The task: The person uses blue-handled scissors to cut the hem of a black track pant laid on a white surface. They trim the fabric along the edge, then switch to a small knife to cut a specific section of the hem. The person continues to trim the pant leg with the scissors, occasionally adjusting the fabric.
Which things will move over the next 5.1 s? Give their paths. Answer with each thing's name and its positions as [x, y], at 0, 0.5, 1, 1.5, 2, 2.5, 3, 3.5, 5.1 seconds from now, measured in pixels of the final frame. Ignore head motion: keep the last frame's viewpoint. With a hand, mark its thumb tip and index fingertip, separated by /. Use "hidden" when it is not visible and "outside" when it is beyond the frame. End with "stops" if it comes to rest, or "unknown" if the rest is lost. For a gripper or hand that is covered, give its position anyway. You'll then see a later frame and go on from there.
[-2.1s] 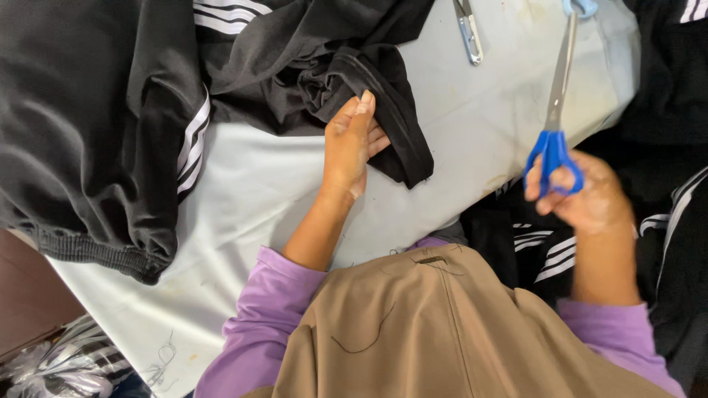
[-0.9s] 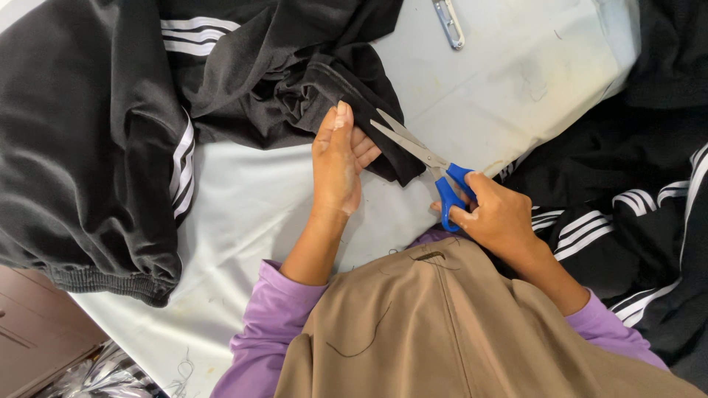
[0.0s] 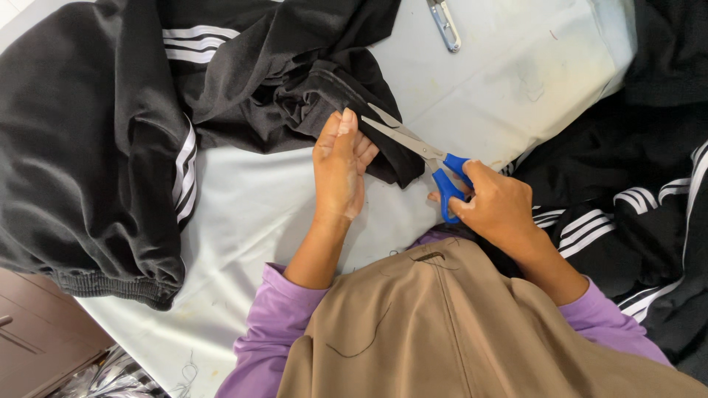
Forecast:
blue-handled scissors: [431, 156] [434, 155] [430, 147] [417, 142] [416, 138] [417, 138] [417, 139] [498, 54] [507, 53]
left hand: [349, 116]/[360, 127] [349, 125]/[357, 119] [351, 125]/[358, 109] [355, 123]/[348, 97] [359, 127]/[345, 99] [364, 126]/[348, 96] [366, 128]/[355, 101] [340, 129]/[332, 135] [306, 164]/[314, 162]
right hand: [442, 191]/[468, 178] [446, 188]/[467, 171] [448, 181]/[469, 167] [435, 183]/[453, 165] [425, 177]/[450, 163] [435, 176]/[448, 158] [439, 174]/[450, 163] [505, 88]/[513, 76] [392, 162]/[379, 164]

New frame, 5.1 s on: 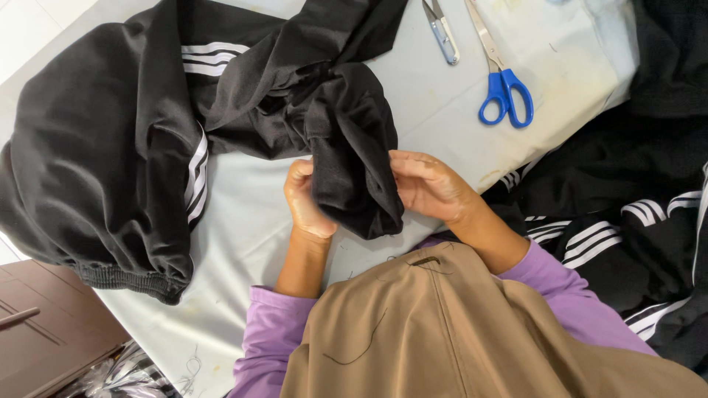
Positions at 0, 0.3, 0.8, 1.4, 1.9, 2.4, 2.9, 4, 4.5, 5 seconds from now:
black track pants with white stripes and red patch: [183, 133] [182, 129] [182, 130] [161, 121] [154, 121] [156, 160] [161, 153] [174, 137] [169, 141] [166, 146]
left hand: [310, 167]/[317, 165] [341, 158]/[343, 141] [242, 159]/[257, 145] [78, 88]/[48, 75] [170, 107]/[166, 89] [315, 101]/[317, 88] [338, 151]/[349, 158] [323, 144]/[333, 148] [284, 116]/[293, 108] [322, 111]/[320, 79]
right hand: [390, 165]/[377, 166] [383, 186]/[394, 181] [436, 146]/[453, 147] [425, 149]/[400, 143] outside [482, 81]/[456, 100] [444, 88]/[437, 81] [457, 118]/[456, 116] [464, 113]/[445, 118] [430, 163]/[427, 150]

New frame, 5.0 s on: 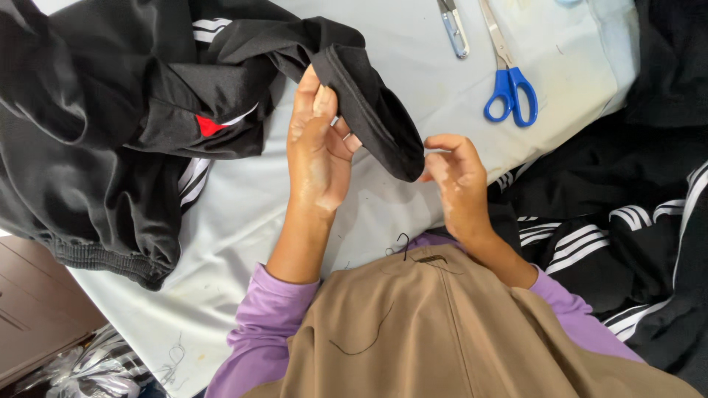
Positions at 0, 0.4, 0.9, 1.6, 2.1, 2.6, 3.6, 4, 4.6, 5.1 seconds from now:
blue-handled scissors: [503, 62] [503, 62] [503, 62] [503, 62] [503, 62] [525, 69] [525, 81] [525, 81] [554, 114] [482, 161]
left hand: [332, 93]/[330, 61] [364, 107]/[378, 94] [334, 110]/[339, 108] [347, 90]/[343, 61] [332, 87]/[319, 60] [387, 119]/[378, 118] [395, 133]/[389, 127] [379, 122]/[380, 120] [376, 117]/[367, 128] [386, 106]/[387, 103]
right hand: [432, 158]/[430, 144] [404, 127]/[409, 75] [466, 74]/[421, 77] [416, 168]/[416, 142] [388, 187]/[379, 177] [529, 103]/[546, 90] [417, 124]/[412, 130] [456, 145]/[449, 142] [561, 149]/[556, 150] [469, 204]/[476, 194]

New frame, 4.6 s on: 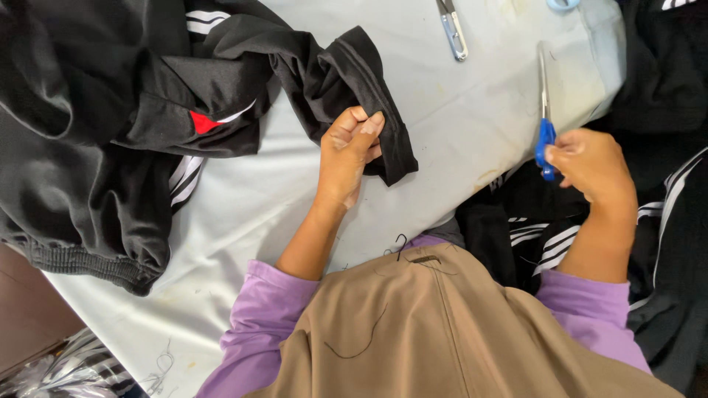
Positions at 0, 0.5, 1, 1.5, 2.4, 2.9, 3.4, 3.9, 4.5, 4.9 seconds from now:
blue-handled scissors: [545, 119] [480, 164] [457, 167] [453, 157] [444, 183] [456, 168] [457, 166] [455, 164] [454, 156] [457, 165]
left hand: [378, 118]/[369, 130] [386, 108]/[387, 104] [379, 109]/[378, 99] [396, 122]/[393, 110] [395, 120]/[388, 101] [384, 108]/[389, 108] [409, 133]/[405, 102] [413, 137]/[404, 96] [419, 136]/[409, 91] [410, 128]/[399, 87]
right hand: [551, 153]/[546, 154] [465, 206]/[471, 196] [459, 201]/[479, 186] [462, 200]/[473, 180] [435, 225]/[458, 193] [449, 211]/[472, 192] [459, 204]/[477, 186] [456, 199]/[473, 192] [463, 190]/[472, 184] [454, 197]/[477, 192]

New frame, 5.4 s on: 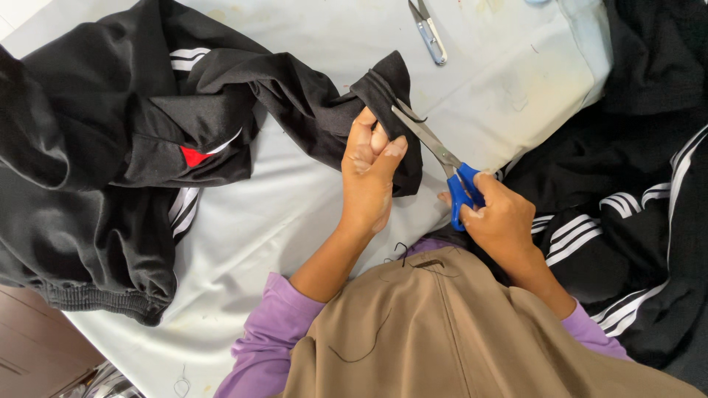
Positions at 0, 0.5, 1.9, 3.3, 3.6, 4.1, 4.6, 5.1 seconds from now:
blue-handled scissors: [448, 161] [445, 155] [454, 158] [484, 68] [484, 68] [484, 68] [484, 68] [494, 85]
left hand: [401, 139]/[381, 96] [412, 142]/[394, 96] [415, 143]/[397, 97] [407, 144]/[404, 104] [407, 144]/[404, 103] [328, 117]/[324, 83] [351, 113]/[317, 79] [385, 144]/[374, 137]
right hand: [456, 193]/[470, 188] [441, 195]/[465, 179] [454, 195]/[479, 188] [479, 102]/[493, 103] [412, 136]/[425, 142] [405, 218]/[416, 222] [475, 111]/[485, 109] [506, 122]/[516, 114]

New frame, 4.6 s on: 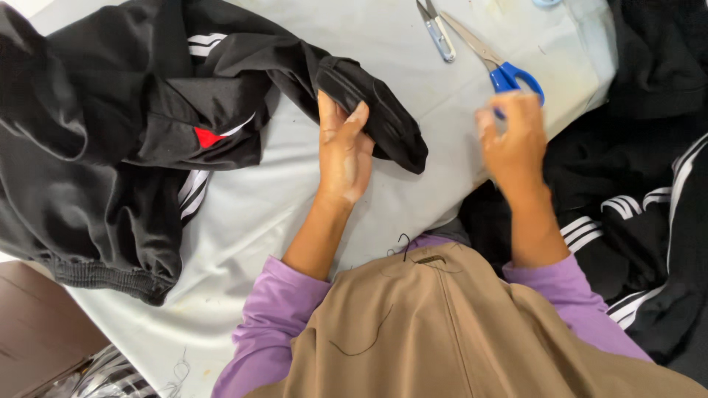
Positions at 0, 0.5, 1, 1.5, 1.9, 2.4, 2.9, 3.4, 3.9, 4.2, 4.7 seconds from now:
blue-handled scissors: [494, 62] [501, 85] [502, 82] [502, 82] [506, 88] [495, 152] [458, 196] [458, 174] [456, 167] [458, 167] [453, 156]
left hand: [362, 105]/[329, 73] [394, 136]/[383, 128] [374, 125]/[373, 123] [374, 116]/[373, 119] [390, 123]/[384, 127] [379, 122]/[386, 122] [372, 124]/[378, 113] [389, 130]/[393, 118] [399, 135]/[401, 120] [400, 134]/[402, 119] [406, 138]/[410, 130]
right hand: [482, 108]/[491, 106] [511, 123]/[520, 116] [426, 139]/[422, 141] [475, 182]/[494, 187] [507, 130]/[527, 121] [500, 203]/[488, 192] [462, 232]/[473, 211] [469, 207]/[477, 198] [448, 198]/[478, 196] [465, 199]/[480, 196] [452, 191]/[478, 182]

